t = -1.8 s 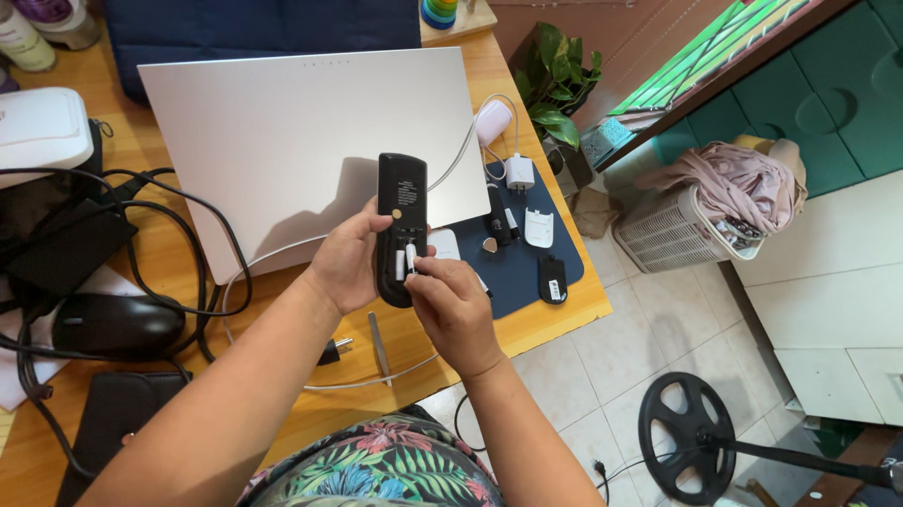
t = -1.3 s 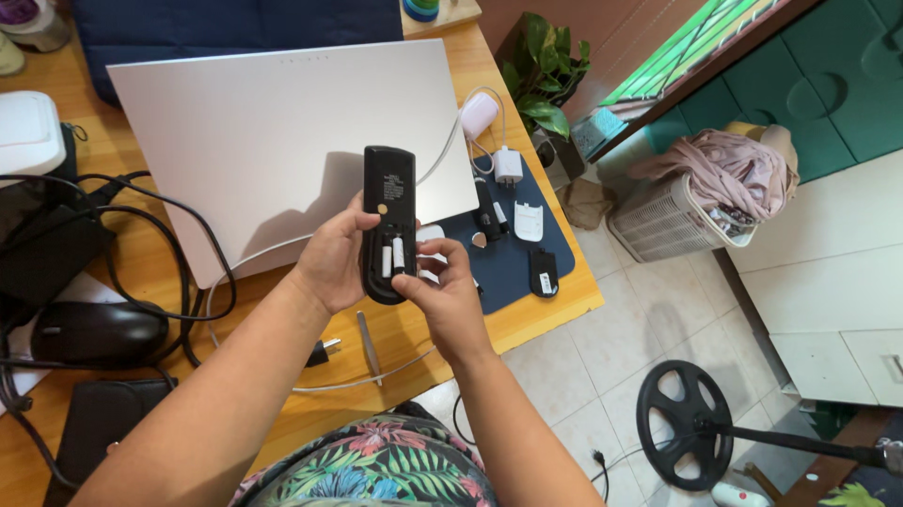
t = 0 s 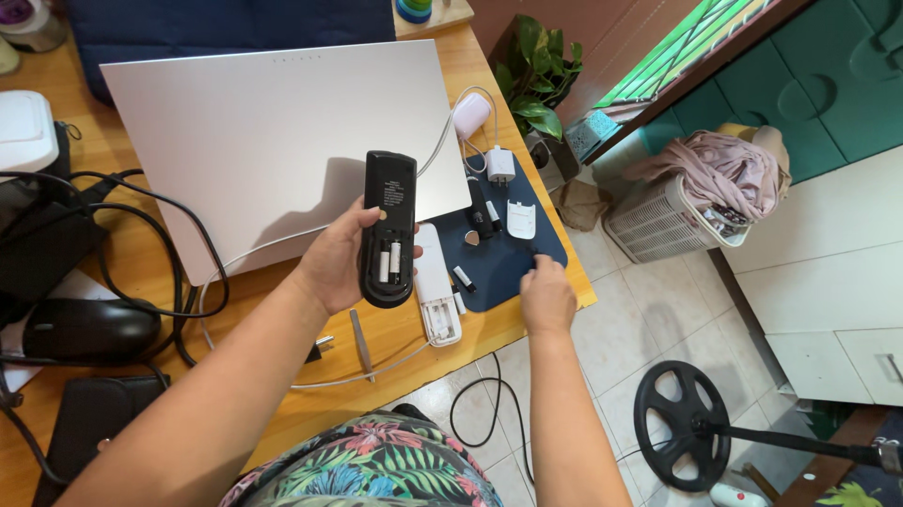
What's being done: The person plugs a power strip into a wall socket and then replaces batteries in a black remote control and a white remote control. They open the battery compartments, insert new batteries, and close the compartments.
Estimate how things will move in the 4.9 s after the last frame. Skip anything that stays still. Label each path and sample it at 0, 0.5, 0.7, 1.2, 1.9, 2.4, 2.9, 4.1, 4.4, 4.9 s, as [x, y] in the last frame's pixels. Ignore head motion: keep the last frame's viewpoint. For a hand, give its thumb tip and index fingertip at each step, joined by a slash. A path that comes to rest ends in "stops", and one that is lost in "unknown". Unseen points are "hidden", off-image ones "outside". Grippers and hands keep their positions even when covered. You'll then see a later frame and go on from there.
black remote control: [388, 228] [398, 223] [394, 227] [396, 218] [394, 210] [394, 209] [388, 203] [370, 297] [367, 306] [369, 304]
black battery cover: [538, 262] [422, 264] [410, 263] [412, 258] [405, 254] [402, 251] [399, 248] [359, 339] [357, 348] [356, 348]
left hand: [378, 209]/[400, 192] [384, 209]/[404, 188] [383, 211]/[401, 191] [383, 205]/[401, 185] [375, 196]/[398, 184] [371, 191]/[399, 190] [398, 217]/[387, 178] [382, 302]/[367, 268] [376, 313]/[354, 264] [367, 313]/[360, 260]
right hand: [534, 269]/[540, 256] [446, 265]/[444, 248] [431, 263]/[434, 247] [395, 278]/[425, 250] [386, 282]/[414, 249] [378, 282]/[408, 244] [398, 281]/[420, 225] [409, 300]/[436, 259] [407, 294]/[438, 252] [416, 287]/[441, 264]

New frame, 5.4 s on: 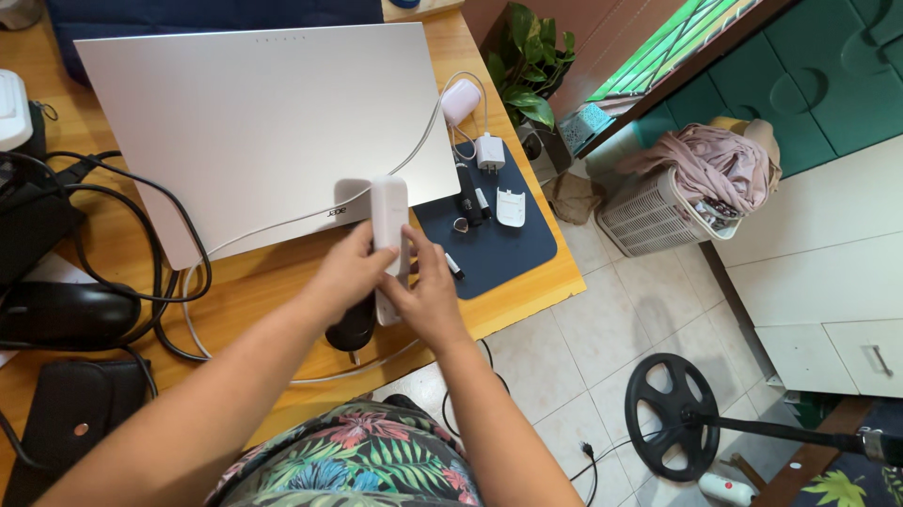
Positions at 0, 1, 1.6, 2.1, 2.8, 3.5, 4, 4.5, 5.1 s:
white remote control: [389, 248] [403, 232] [404, 219] [406, 210] [408, 204] [396, 214] [405, 217] [411, 215] [423, 194]
small white and black battery: hidden [460, 265] [404, 254] [401, 258] [400, 256] [388, 265] [395, 266] [397, 268] [405, 261]
small white and black battery: [453, 265] [453, 265] hidden hidden hidden [448, 261] [428, 254] [418, 246] [422, 242]
left hand: [394, 247]/[390, 230] [393, 212]/[410, 198] [394, 203]/[408, 190] [395, 197]/[406, 184] [399, 193]/[403, 181] [391, 202]/[395, 192] [398, 201]/[403, 190] [408, 205]/[410, 192] [415, 187]/[419, 170]
right hand: [385, 270]/[411, 230] [464, 253]/[468, 240] [412, 279]/[409, 266] [397, 281]/[421, 240] [398, 275]/[417, 242] [450, 264]/[449, 250] [435, 253]/[437, 246] [413, 250]/[420, 239] [418, 246]/[422, 231]

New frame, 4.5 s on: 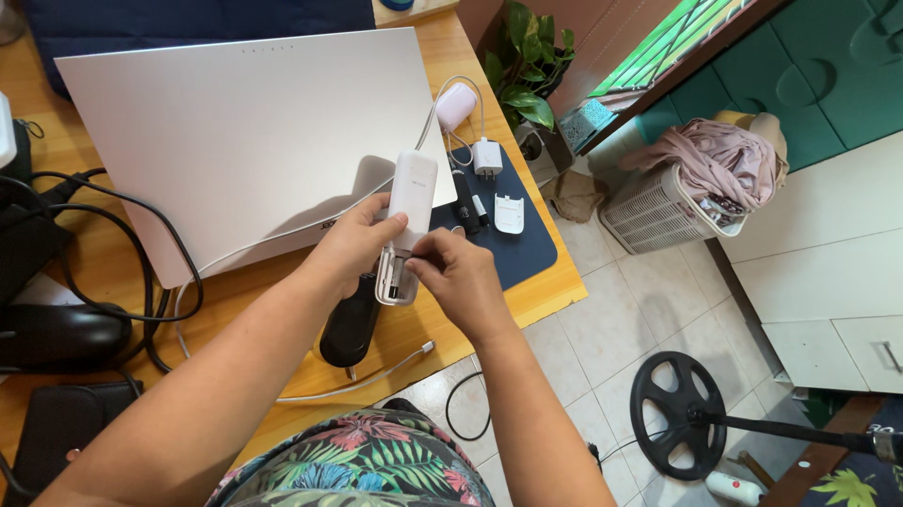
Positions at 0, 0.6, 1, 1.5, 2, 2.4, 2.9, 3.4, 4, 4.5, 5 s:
white remote control: [406, 227] [417, 207] [432, 196] [441, 205] [445, 209] [423, 208] [436, 210] [444, 186] [440, 195] [426, 195] [434, 200]
white battery cover: [509, 214] [509, 214] [509, 214] [509, 214] [509, 214] [509, 214] [509, 207] [510, 224] [452, 279] [456, 267] [452, 266]
small white and black battery: [395, 279] [401, 274] [413, 271] [419, 277] [419, 280] [403, 270] [409, 274] [429, 252] [438, 243] [434, 238] hidden
small white and black battery: [415, 258] [418, 254] [429, 256] [432, 272] [431, 275] [414, 271] [421, 275] [440, 251] [448, 239] [444, 232] hidden
left hand: [404, 215]/[406, 201] [409, 198]/[413, 180] [422, 187]/[429, 163] [425, 199]/[430, 175] [428, 206]/[430, 180] [400, 196]/[410, 179] [411, 194]/[435, 174] [425, 178]/[439, 150] [426, 184]/[426, 149] [412, 184]/[409, 150] [416, 189]/[410, 154]
right hand: [409, 263]/[416, 251] [414, 260]/[417, 245] [429, 265]/[435, 241] [437, 267]/[439, 253] [433, 266]/[453, 252] [482, 224]/[489, 216] [491, 230]/[494, 215] [530, 250]/[535, 224] [445, 273]/[454, 258] [459, 265]/[463, 247] [437, 278]/[463, 240]

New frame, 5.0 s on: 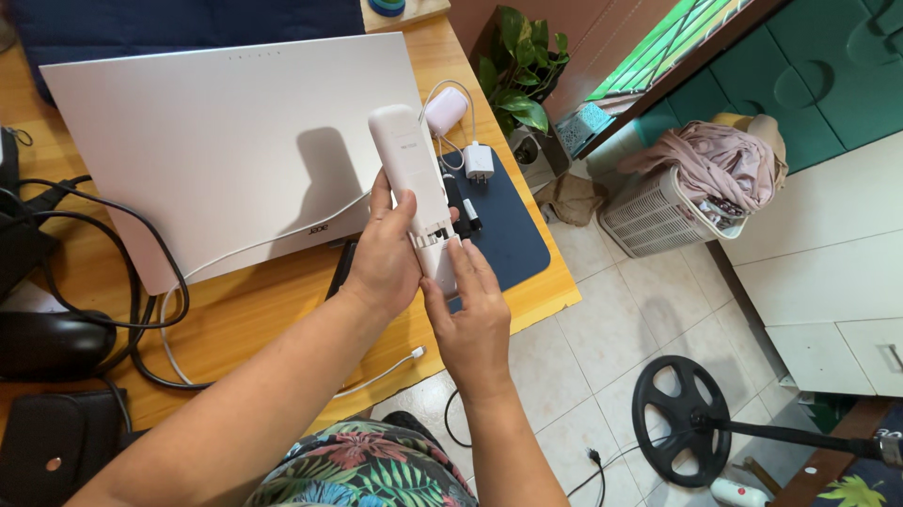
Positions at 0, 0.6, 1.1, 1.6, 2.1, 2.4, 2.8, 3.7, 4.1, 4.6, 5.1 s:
white remote control: [418, 200] [419, 197] [424, 200] [416, 208] [401, 264] [408, 290] [405, 279] [432, 287] stops
white battery cover: [439, 266] [441, 261] [439, 265] [429, 269] [407, 312] [409, 335] [408, 324] stops
black pen-shaped trimmer: [457, 207] [457, 207] [457, 207] [457, 207] [457, 207] [443, 195] [444, 191] [449, 204] [488, 204] [487, 192] [488, 199]
larger white and black battery: [471, 213] [471, 213] [471, 213] [471, 213] [471, 213] [471, 213] [471, 213] [471, 213] [496, 210] [525, 206] [556, 232]
left hand: [405, 192]/[400, 158] [405, 193]/[404, 156] [412, 198]/[410, 161] [413, 212]/[409, 175] [401, 261]/[396, 232] [414, 289]/[402, 259] [407, 302]/[393, 244] [447, 195]/[454, 197] [467, 191]/[485, 202] [462, 178]/[481, 190] [462, 179]/[477, 191]
right hand: [427, 280]/[452, 241] [430, 274]/[456, 235] [427, 279]/[452, 240] [421, 281]/[444, 244] [431, 272]/[434, 259] [448, 219]/[454, 206] [442, 220]/[454, 200] [486, 217]/[476, 215] [463, 211]/[477, 213] [530, 209]/[537, 188] [552, 242]/[563, 213]

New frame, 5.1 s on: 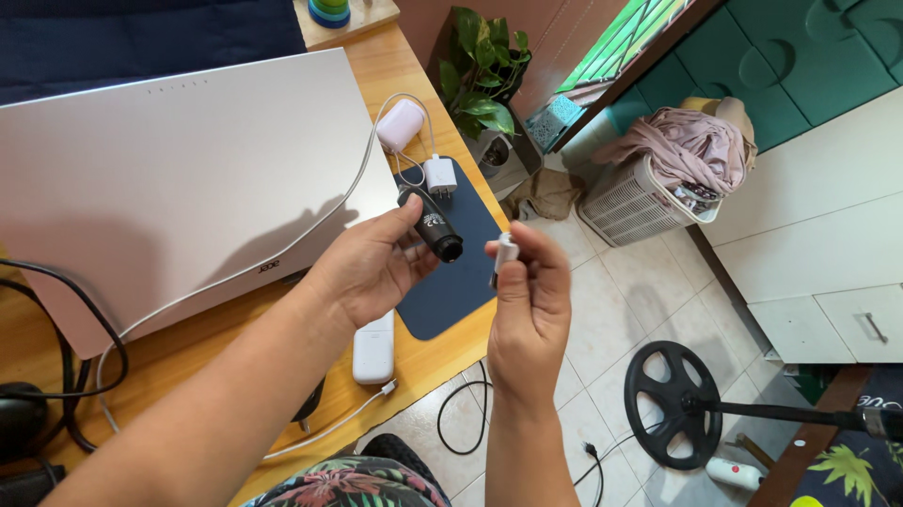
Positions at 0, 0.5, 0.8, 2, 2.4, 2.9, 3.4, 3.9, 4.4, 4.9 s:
black pen-shaped trimmer: [432, 225] [433, 233] [426, 237] [404, 220] [404, 220] [405, 219] [417, 215] [423, 227] [419, 218] [421, 218]
larger white and black battery: [504, 258] [480, 259] [461, 271] [439, 249] [437, 243] [465, 247] [462, 237] [443, 241] [439, 227] [447, 231]
left hand: [410, 198]/[428, 209] [411, 204]/[425, 219] [408, 206]/[418, 225] [388, 200]/[401, 210] [391, 200]/[404, 209] [395, 198]/[407, 197] [401, 197]/[413, 195] [399, 200]/[420, 210] [395, 196]/[407, 200] [399, 192]/[405, 190]
right hand: [505, 263]/[515, 231] [476, 270]/[503, 262] [455, 278]/[482, 284] [438, 259]/[456, 261] [441, 256]/[449, 248] [460, 257]/[476, 250] [455, 254]/[467, 241] [435, 250]/[429, 227] [450, 233]/[450, 218] [457, 249]/[472, 223]

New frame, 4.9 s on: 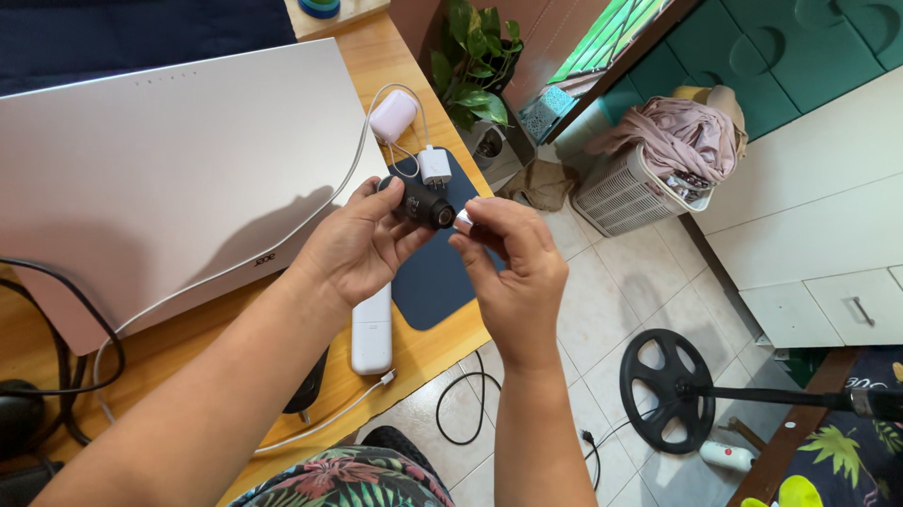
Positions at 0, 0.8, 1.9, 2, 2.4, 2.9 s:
black pen-shaped trimmer: [419, 203] [411, 205] [431, 239] [437, 249] [428, 258] [428, 258]
silver trimmer end cap: [464, 220] [449, 231] [458, 269] [457, 279] [454, 285] [447, 299]
left hand: [395, 179]/[401, 176] [397, 185]/[360, 154] [384, 202]/[349, 176] [376, 200]/[358, 178] [312, 187]/[357, 154] [157, 174]/[255, 95]
right hand: [456, 234]/[471, 207] [439, 243]/[459, 215] [450, 268]/[459, 264] [445, 278]/[457, 275] [439, 263]/[460, 251] [645, 231]/[551, 137]

